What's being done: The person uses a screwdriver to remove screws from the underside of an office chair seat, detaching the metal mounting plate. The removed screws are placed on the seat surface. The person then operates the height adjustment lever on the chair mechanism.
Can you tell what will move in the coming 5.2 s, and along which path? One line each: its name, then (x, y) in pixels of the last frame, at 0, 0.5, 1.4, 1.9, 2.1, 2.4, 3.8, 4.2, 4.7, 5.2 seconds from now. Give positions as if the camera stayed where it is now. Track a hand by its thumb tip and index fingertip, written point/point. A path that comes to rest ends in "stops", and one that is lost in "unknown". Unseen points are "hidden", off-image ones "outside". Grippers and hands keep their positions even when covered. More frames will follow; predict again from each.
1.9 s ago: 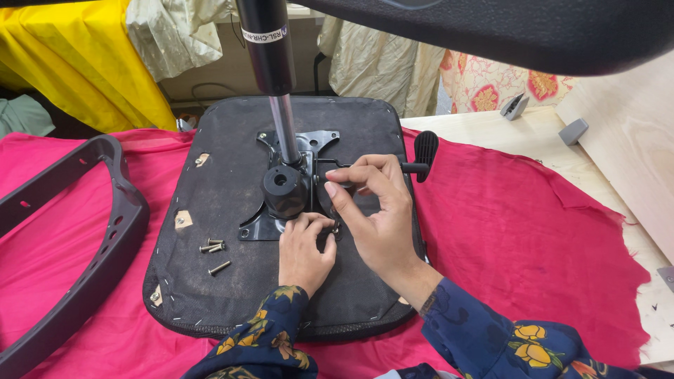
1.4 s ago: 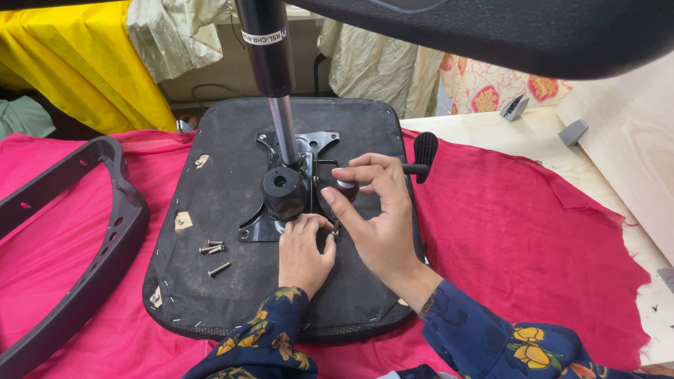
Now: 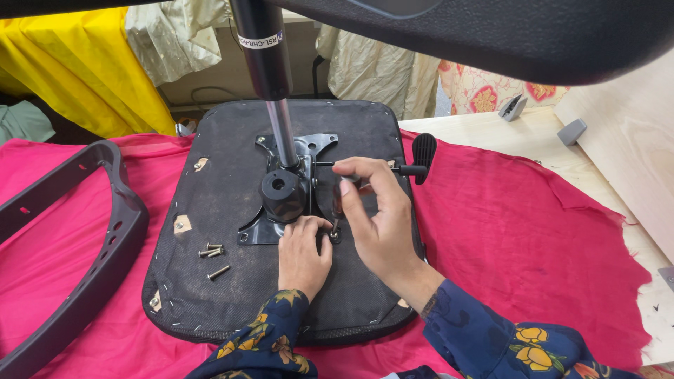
left hand: (326, 237)/(327, 227) (327, 236)/(328, 230) (327, 237)/(328, 231) (327, 236)/(329, 230) (327, 236)/(330, 230) (327, 235)/(329, 230) (337, 239)/(330, 228) stops
right hand: (345, 185)/(341, 170) (335, 190)/(336, 177) (340, 189)/(332, 174) (338, 187)/(335, 171) (344, 184)/(341, 165) (334, 193)/(338, 173) (337, 204)/(335, 188) (345, 193)/(341, 176) (350, 188)/(345, 168) (335, 190)/(336, 174)

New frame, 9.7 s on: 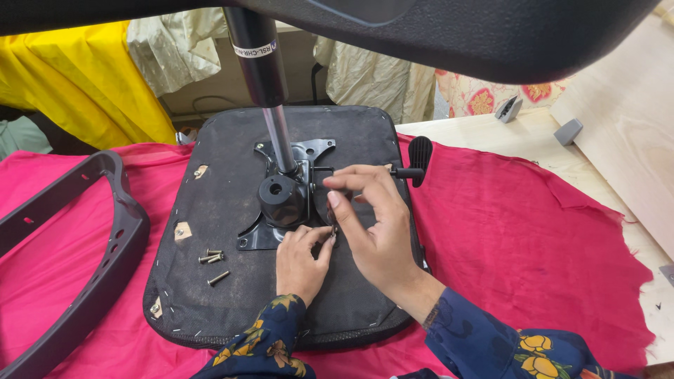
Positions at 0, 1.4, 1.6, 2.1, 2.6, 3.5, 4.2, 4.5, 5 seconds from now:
red and black screwdriver: (333, 207) (340, 197) (332, 203) (327, 203) (331, 205) (334, 221) (336, 213) (334, 208) (328, 208)
left hand: (332, 240)/(331, 232) (334, 240)/(334, 231) (336, 240)/(328, 237) (331, 243)/(324, 241) (337, 250)/(324, 236) (335, 255)/(326, 239) stops
right hand: (335, 196)/(333, 181) (348, 179)/(341, 163) (328, 193)/(329, 180) (319, 201)/(321, 184) (322, 207)/(324, 189) (333, 211)/(335, 196) (334, 209)/(333, 190) (332, 209)/(330, 189) (324, 209)/(322, 191)

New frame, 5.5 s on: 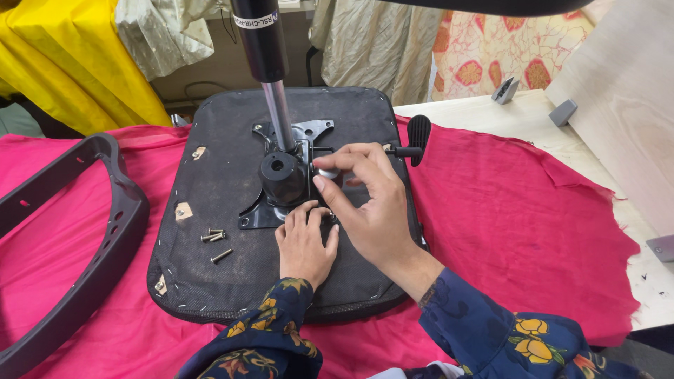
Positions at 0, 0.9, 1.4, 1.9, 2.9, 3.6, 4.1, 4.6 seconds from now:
right hand: (322, 182)/(324, 160) (325, 184)/(324, 164) (329, 180)/(324, 158) (340, 179)/(332, 163) (324, 172)/(324, 154) (328, 176)/(328, 159) (323, 182)/(324, 162) (335, 179)/(327, 159)

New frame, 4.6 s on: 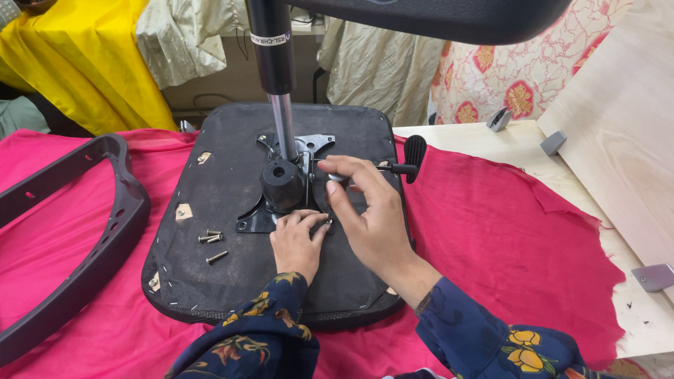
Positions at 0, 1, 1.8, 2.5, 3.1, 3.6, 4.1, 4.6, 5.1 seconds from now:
red and black screwdriver: (335, 184) (333, 176) (339, 215) (356, 244) (348, 254) (351, 254) (351, 246) (374, 228) (411, 204)
metal screw: (330, 221) (328, 220) (326, 220) (315, 217) (281, 247) (241, 251) (201, 256) stops
left hand: (327, 227)/(325, 217) (330, 227)/(325, 224) (328, 227)/(323, 222) (321, 217)/(313, 220) (271, 241)/(272, 234) (193, 240)/(193, 235) (269, 245)/(250, 228) (326, 269)/(294, 231) (321, 267)/(297, 236)
right hand: (332, 186)/(325, 166) (327, 182)/(325, 144) (373, 205)/(377, 208) (354, 264)/(338, 241) (346, 269)/(335, 248) (346, 269)/(337, 246) (348, 261)/(344, 242) (372, 244)/(377, 215) (410, 203)/(428, 182)

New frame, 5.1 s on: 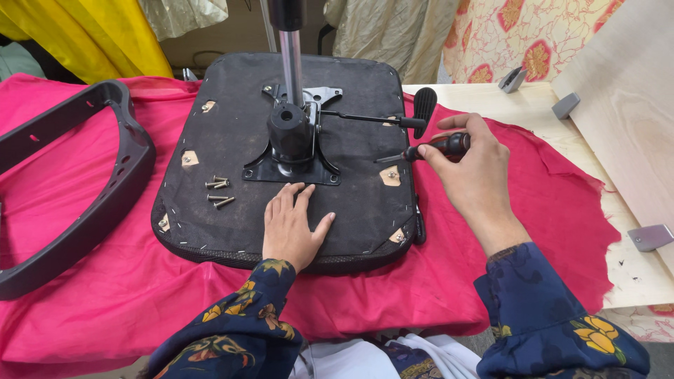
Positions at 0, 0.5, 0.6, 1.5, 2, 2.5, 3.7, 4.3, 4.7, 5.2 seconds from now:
red and black screwdriver: (427, 151) (424, 150) (421, 148) (408, 133) (410, 133) (408, 134) (408, 135) (410, 138) (412, 132) (416, 129)
left hand: (331, 215)/(309, 185) (323, 211)/(312, 189) (322, 211)/(312, 189) (318, 212)/(311, 190) (317, 213)/(310, 190) (316, 213)/(309, 190) (315, 212)/(308, 190) (316, 210)/(288, 177) (322, 206)/(280, 173) (320, 198)/(283, 172)
right hand: (426, 149)/(445, 129) (423, 140)/(439, 122) (416, 136)/(432, 121) (412, 111)/(421, 84) (415, 103)/(424, 95) (413, 107)/(421, 96) (414, 112)/(418, 103) (411, 113)/(420, 108) (422, 107)/(421, 95) (426, 106)/(426, 94)

